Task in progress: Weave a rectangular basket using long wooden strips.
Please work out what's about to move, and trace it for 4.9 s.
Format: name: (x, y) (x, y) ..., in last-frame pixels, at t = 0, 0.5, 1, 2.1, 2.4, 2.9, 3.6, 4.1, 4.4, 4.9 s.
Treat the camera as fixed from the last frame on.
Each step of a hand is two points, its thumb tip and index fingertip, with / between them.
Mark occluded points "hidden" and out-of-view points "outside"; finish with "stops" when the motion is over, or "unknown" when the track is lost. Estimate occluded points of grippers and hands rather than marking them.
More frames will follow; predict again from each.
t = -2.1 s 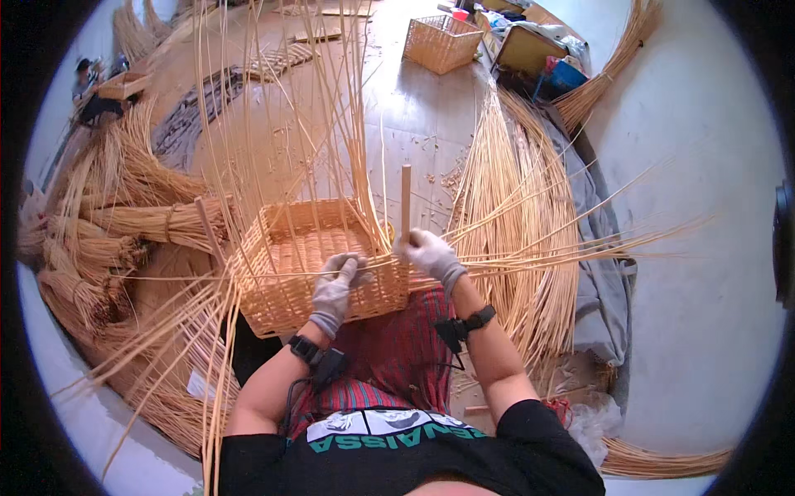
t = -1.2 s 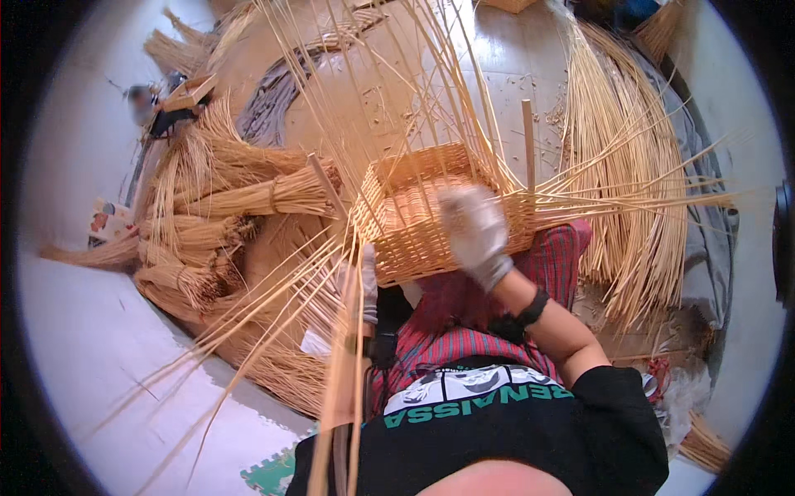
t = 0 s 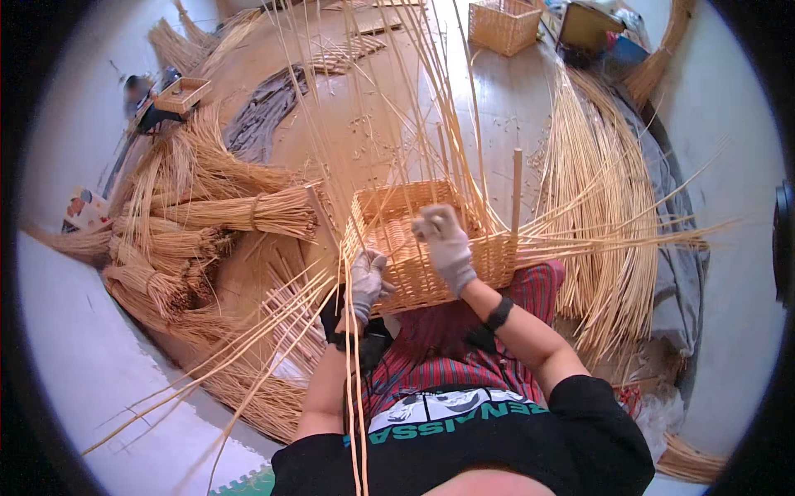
left hand: (383, 255)/(379, 254) (390, 260)/(376, 248) (401, 293)/(409, 284) (427, 243)/(427, 251) (463, 260)/(471, 225) (445, 274)/(453, 254) (341, 315)/(351, 306) (327, 298)/(322, 285) (368, 278)/(349, 264) (359, 260)/(350, 250)
right hand: (418, 218)/(423, 207) (471, 246)/(470, 236) (483, 242)/(479, 240) (460, 205)/(461, 180) (483, 200)/(479, 184) (497, 254)/(506, 227) (354, 399)/(352, 380) (445, 231)/(435, 248) (439, 244)/(436, 241) (373, 215)/(370, 183)

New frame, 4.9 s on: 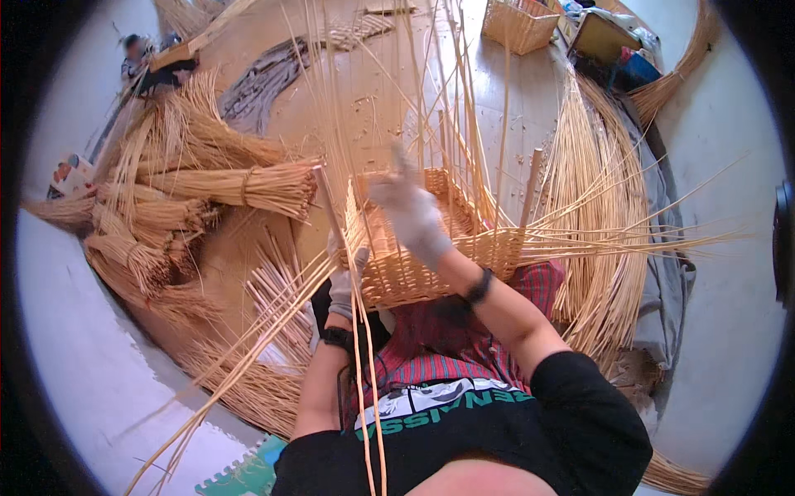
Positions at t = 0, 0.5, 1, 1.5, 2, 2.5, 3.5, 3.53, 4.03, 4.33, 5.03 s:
left hand: (361, 246)/(351, 234) (388, 259)/(383, 254) (420, 252)/(415, 229) (472, 246)/(491, 221) (474, 257)/(489, 231) (354, 287)/(340, 258) (345, 285)/(333, 260) (344, 284)/(333, 260) (340, 286)/(333, 264) (342, 288)/(332, 272) (380, 241)/(374, 243)
right hand: (387, 201)/(388, 167) (457, 245)/(461, 241) (484, 226)/(491, 207) (524, 220)/(530, 209) (572, 216)/(574, 200) (344, 195)/(394, 188) (327, 189)/(339, 173) (327, 185)/(341, 164) (317, 210)/(322, 169) (436, 233)/(430, 244) (387, 181)/(393, 140)

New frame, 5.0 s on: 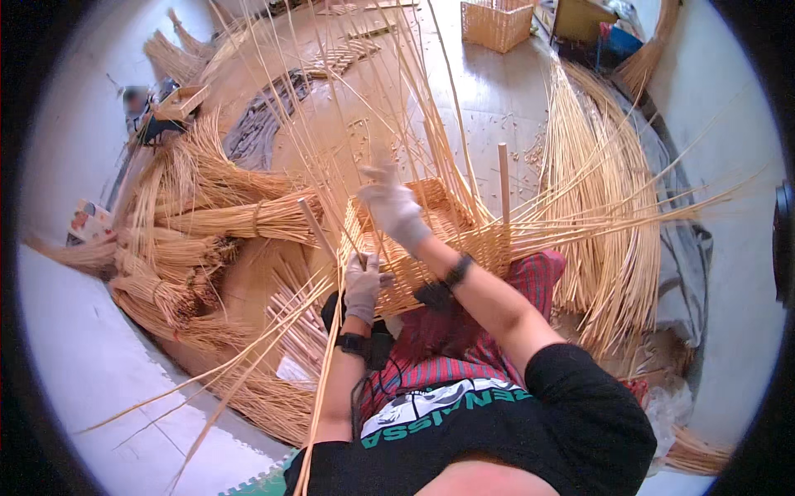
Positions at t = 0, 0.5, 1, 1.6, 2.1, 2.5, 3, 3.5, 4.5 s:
left hand: (374, 254)/(370, 256) (376, 242)/(365, 241) (418, 236)/(418, 251) (433, 215)/(432, 201) (469, 221)/(464, 222) (359, 289)/(357, 286) (339, 297)/(335, 281) (356, 279)/(351, 253) (385, 287)/(386, 270)
right hand: (369, 197)/(366, 160) (454, 233)/(456, 227) (438, 192)/(451, 156) (522, 215)/(528, 213) (539, 219)/(552, 203) (471, 246)/(477, 229) (333, 333)/(326, 322) (404, 291)/(397, 288) (439, 239)/(440, 234)

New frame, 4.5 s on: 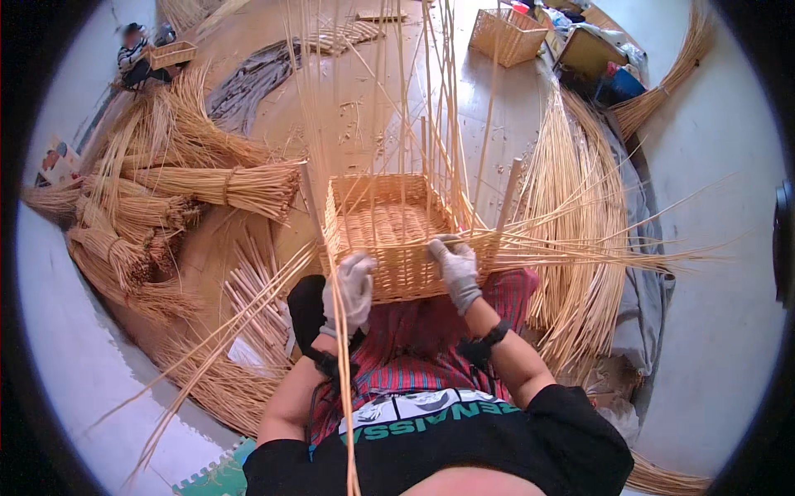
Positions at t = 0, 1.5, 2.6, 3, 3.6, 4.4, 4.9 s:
left hand: (364, 281)/(370, 263) (486, 241)/(481, 216) (493, 232)/(485, 202) (324, 274)/(309, 270) (322, 277)/(321, 275) (397, 262)/(415, 232) (443, 251)/(454, 218)
right hand: (429, 239)/(430, 235) (480, 256)/(483, 224) (483, 210)/(497, 201) (496, 205)/(516, 192) (401, 268)/(393, 267) (432, 212)/(427, 195) (476, 178)/(475, 156)

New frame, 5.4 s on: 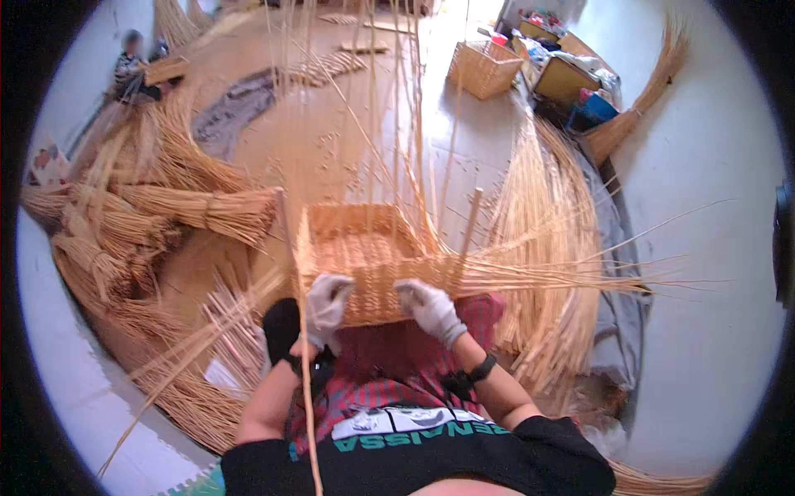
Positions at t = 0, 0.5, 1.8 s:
left hand: (350, 286)/(348, 280) (291, 296)/(284, 290) (345, 292)/(342, 276)
right hand: (404, 292)/(396, 286) (287, 334)/(279, 323) (393, 258)/(394, 251)

